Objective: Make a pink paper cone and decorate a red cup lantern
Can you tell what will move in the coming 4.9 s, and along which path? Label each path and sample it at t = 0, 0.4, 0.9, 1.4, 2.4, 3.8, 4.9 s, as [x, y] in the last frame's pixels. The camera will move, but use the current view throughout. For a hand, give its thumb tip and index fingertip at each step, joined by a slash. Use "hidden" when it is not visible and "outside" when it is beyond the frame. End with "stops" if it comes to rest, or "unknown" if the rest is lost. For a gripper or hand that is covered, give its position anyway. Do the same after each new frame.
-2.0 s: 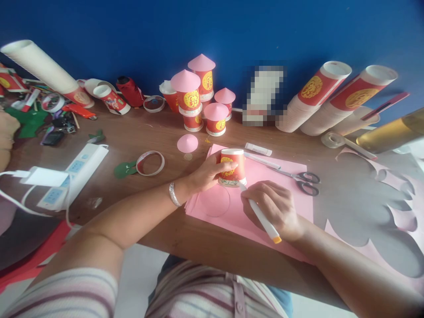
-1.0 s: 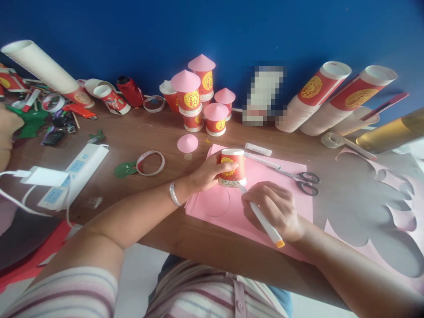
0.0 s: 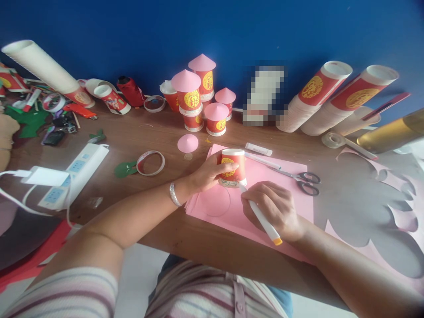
white craft knife with orange end: [263, 219] [264, 218] [262, 218] [261, 218] [256, 230] [257, 222] [263, 219]
right hand: [247, 196]/[243, 201] [247, 194]/[244, 199] [246, 195]/[243, 199] [246, 194]/[243, 198] [241, 207]/[238, 213] [243, 200]/[241, 207] [247, 194]/[244, 200]

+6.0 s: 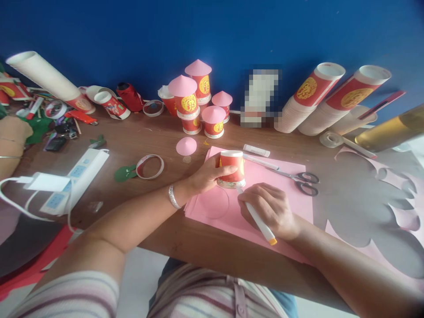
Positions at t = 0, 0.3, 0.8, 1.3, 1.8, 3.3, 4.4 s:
white craft knife with orange end: [259, 221] [258, 220] [258, 225] [256, 228] [252, 230] [259, 221] [261, 221]
left hand: [241, 168]/[240, 167] [241, 168]/[241, 167] [238, 167]/[242, 164] [237, 165]/[242, 162] [241, 168]/[240, 164] [237, 165]/[235, 160] [237, 166]/[236, 162]
right hand: [246, 196]/[242, 203] [244, 195]/[241, 203] [243, 202]/[239, 208] [241, 206]/[238, 213] [238, 209]/[235, 215] [243, 200]/[241, 204] [243, 199]/[241, 203]

